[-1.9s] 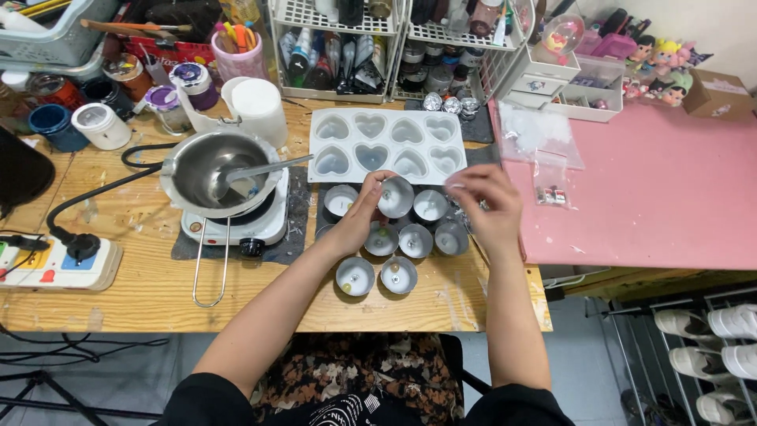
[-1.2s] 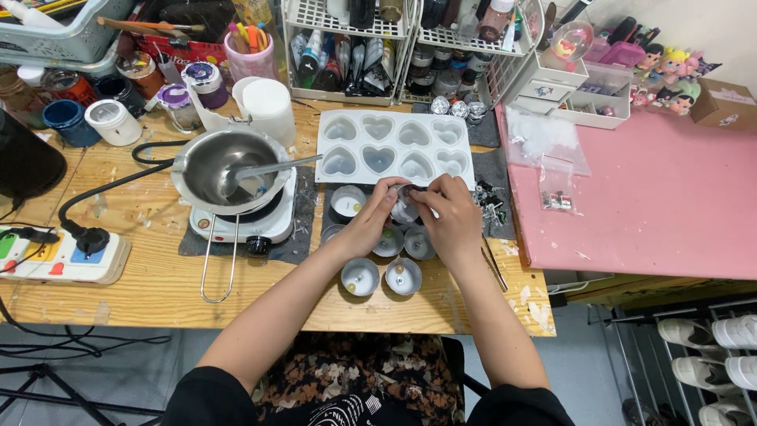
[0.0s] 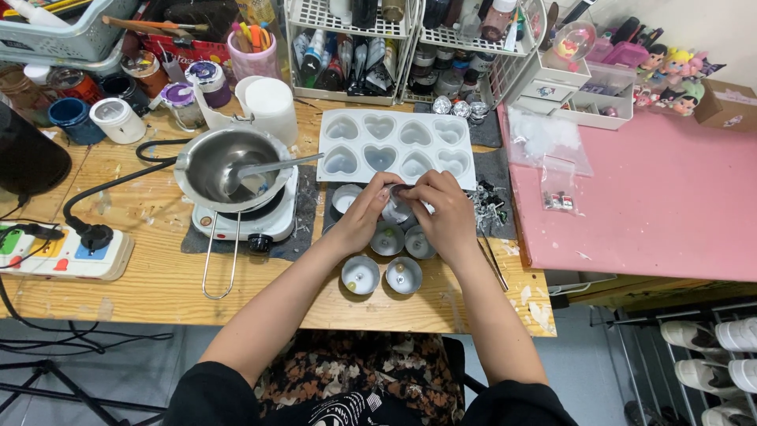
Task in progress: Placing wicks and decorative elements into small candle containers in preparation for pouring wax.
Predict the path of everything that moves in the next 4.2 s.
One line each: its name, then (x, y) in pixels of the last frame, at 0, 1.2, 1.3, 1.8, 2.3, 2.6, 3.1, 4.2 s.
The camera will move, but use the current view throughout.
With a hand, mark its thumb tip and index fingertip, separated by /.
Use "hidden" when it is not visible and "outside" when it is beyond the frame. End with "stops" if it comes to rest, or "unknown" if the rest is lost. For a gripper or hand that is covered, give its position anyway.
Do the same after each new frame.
small metal tealight cup: (397, 204) (447, 262) (444, 275) (443, 282) stops
pink bead decoration: hidden (443, 252) (439, 265) (439, 274) stops
small metal tealight cup: (455, 240) (455, 240) (455, 240) (455, 240) (463, 235) (413, 221) (406, 211) (398, 201)
left hand: (386, 190)/(402, 185) (399, 200)/(405, 170) (401, 201)/(408, 175) (399, 200)/(406, 189) (423, 253)/(432, 207) (410, 248)/(419, 201) (410, 237)/(407, 189) (404, 226)/(396, 180)
right hand: (408, 202)/(406, 197) (464, 254)/(460, 242) (461, 269)/(459, 260) (477, 247)/(478, 243) (476, 239)/(476, 232) (454, 228)/(452, 213) (502, 221)/(504, 213) (448, 195)/(447, 183)

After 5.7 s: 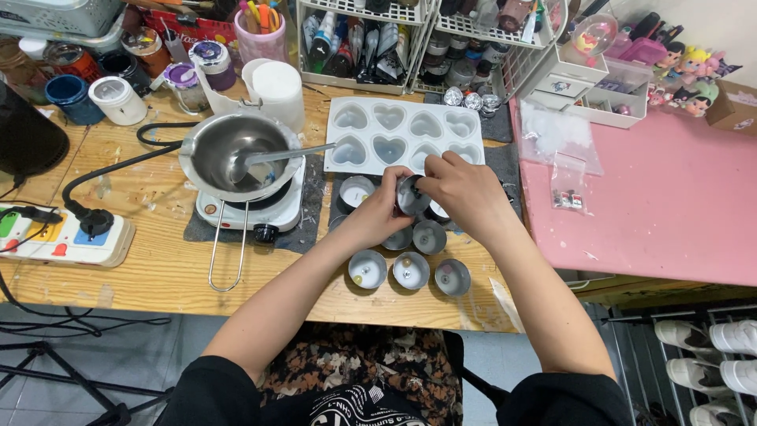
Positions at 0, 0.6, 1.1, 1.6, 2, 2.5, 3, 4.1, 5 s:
small metal tealight cup: (412, 195) (413, 193) (416, 196) (415, 194) (408, 184) (431, 195) (427, 212) (471, 247) (468, 238)
small black bow decoration: (419, 185) (420, 180) (420, 182) (416, 179) (410, 176) (432, 183) (429, 200) (465, 240) (464, 232)
left hand: (411, 219)/(408, 173) (417, 216)/(408, 171) (416, 220)/(409, 174) (418, 216)/(406, 173) (420, 204)/(401, 164) (427, 223)/(431, 170) (426, 213)/(423, 191) (400, 175)/(406, 171) (420, 200)/(424, 194)
right hand: (435, 193)/(425, 187) (423, 188)/(424, 178) (419, 186)/(424, 180) (417, 183)/(422, 177) (427, 170)/(419, 170) (449, 187)/(445, 184) (442, 203)/(442, 197) (482, 238)/(483, 236) (513, 207)/(515, 196)

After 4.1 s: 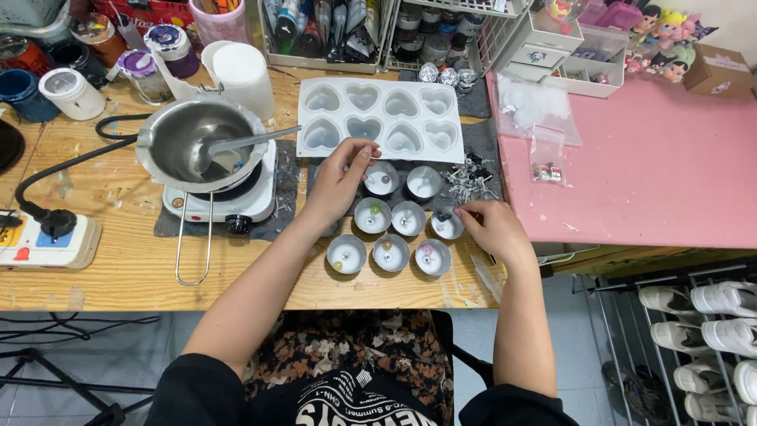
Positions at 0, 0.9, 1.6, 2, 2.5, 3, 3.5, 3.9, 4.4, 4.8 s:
small black bow decoration: hidden (485, 170) (411, 168) (401, 169) (400, 171) (415, 118) (396, 124) stops
left hand: (368, 152)/(376, 148) (390, 176)/(395, 171) (401, 186)/(404, 167) (389, 177)/(395, 169) (391, 176)/(394, 166) (380, 166)/(379, 151) stops
right hand: (458, 213)/(460, 211) (491, 180)/(492, 169) (420, 179)/(425, 165) (409, 180)/(406, 158) (416, 179)/(412, 171) (423, 124)/(426, 116) (406, 129)/(406, 123) stops

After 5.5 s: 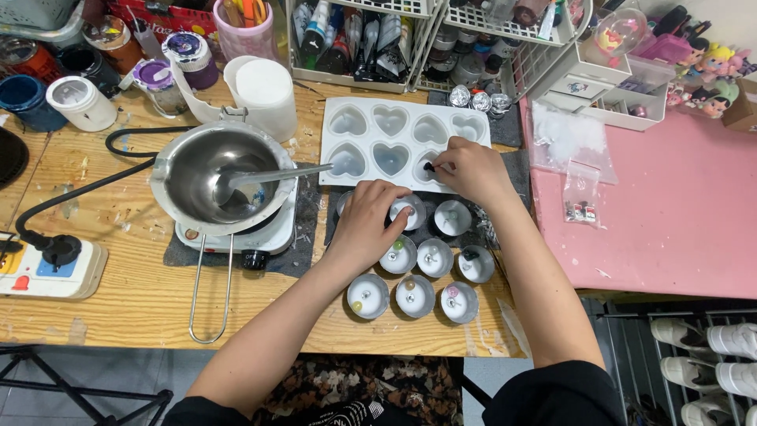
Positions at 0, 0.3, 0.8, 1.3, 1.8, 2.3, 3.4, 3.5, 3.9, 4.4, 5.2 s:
left hand: (409, 214)/(407, 194) (408, 213)/(407, 194) (408, 214)/(407, 195) (408, 214)/(407, 194) (409, 215)/(408, 195) (409, 214)/(409, 194) (410, 215)/(409, 196) (410, 215)/(409, 196) (402, 204)/(393, 179) stops
right hand: (439, 171)/(438, 166) (444, 171)/(438, 166) (446, 172)/(438, 170) (450, 171)/(437, 168) (451, 175)/(435, 178) (450, 175)/(435, 175) (444, 178)/(422, 174) (443, 179)/(423, 175) (448, 178)/(431, 170) (452, 176)/(431, 163) (528, 165)/(522, 153)

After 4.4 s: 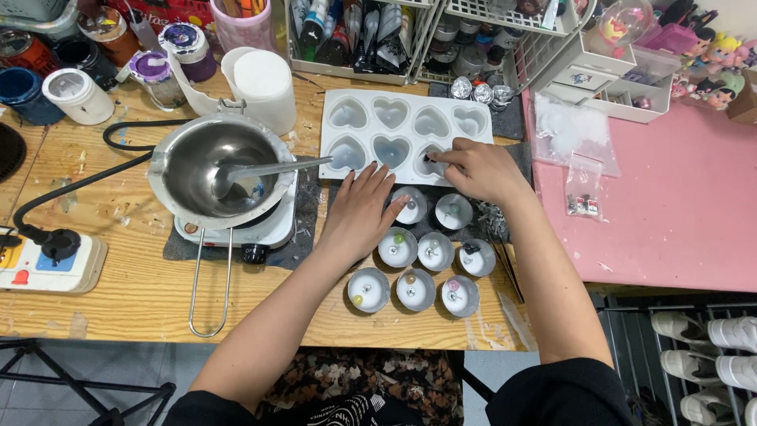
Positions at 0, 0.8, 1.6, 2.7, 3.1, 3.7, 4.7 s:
small black bow decoration: hidden hidden (512, 186) (470, 152) stops
left hand: (405, 201)/(389, 175) (404, 201)/(392, 176) (475, 204)/(474, 187) (408, 193)/(401, 180) (409, 193)/(401, 180) (411, 195)/(402, 180) (419, 194)/(416, 178)
right hand: (452, 170)/(431, 157) (529, 159)/(523, 146) (513, 187)/(520, 185) (477, 154)/(483, 148) (479, 157)/(483, 152) (482, 159)/(480, 154) (533, 210)/(535, 202)

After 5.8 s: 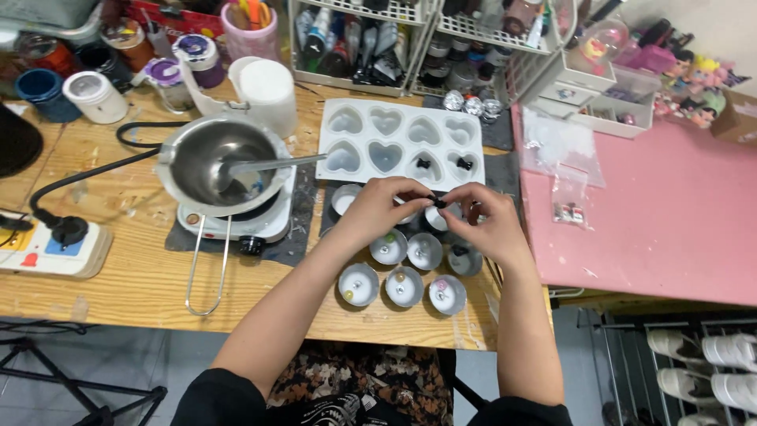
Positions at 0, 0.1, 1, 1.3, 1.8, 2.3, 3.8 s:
small black bow decoration: (438, 201) (435, 196) (435, 196) (435, 196) (474, 179) (476, 183) (461, 190)
left hand: (427, 205)/(430, 196) (427, 200)/(427, 191) (412, 187)/(414, 179) (424, 199)/(427, 190) (396, 184)/(400, 175) (376, 178)/(379, 172) (394, 233)/(404, 190)
right hand: (445, 214)/(450, 199) (442, 211)/(444, 196) (452, 195)/(452, 178) (445, 205)/(442, 198) (485, 189)/(486, 185) (485, 191)/(488, 186) (471, 198)/(473, 193)

